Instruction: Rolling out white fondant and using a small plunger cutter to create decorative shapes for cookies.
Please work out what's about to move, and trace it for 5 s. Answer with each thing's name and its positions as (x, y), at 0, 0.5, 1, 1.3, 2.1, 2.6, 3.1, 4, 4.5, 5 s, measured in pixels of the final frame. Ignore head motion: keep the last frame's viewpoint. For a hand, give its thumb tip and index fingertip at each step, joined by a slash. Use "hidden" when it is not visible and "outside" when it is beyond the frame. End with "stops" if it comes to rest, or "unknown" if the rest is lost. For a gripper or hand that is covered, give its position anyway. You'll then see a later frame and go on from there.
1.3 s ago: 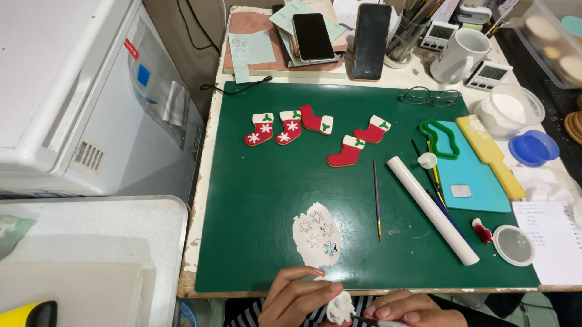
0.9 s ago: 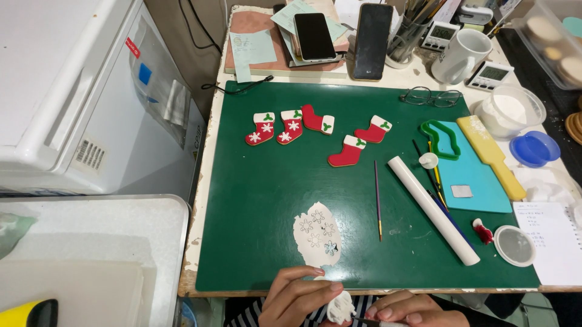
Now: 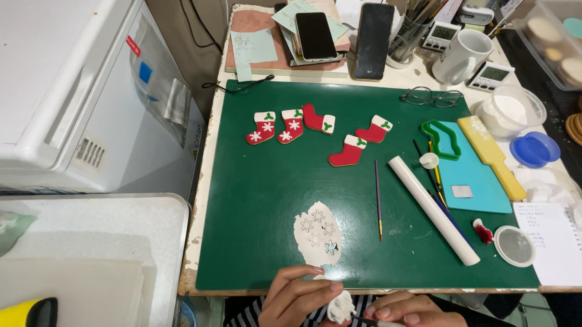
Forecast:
silver craft knife: (391, 324) (391, 324) (390, 325) (391, 325) (395, 325) (415, 325) (426, 320) (419, 316) (418, 315) (418, 308)
left hand: (340, 307)/(343, 284) (343, 306)/(342, 284) (343, 308)/(343, 285) (341, 305)/(342, 285) (343, 311)/(344, 285) (344, 308)/(341, 283) (343, 309)/(342, 283) (342, 304)/(338, 281) (335, 306)/(340, 286) (331, 297)/(336, 280)
right hand: outside/(409, 316) outside/(409, 316) outside/(407, 314) outside/(415, 320) outside/(407, 315) outside/(398, 307) outside/(404, 307) (406, 316)/(401, 306) (409, 318)/(399, 306) (407, 309)/(399, 300)

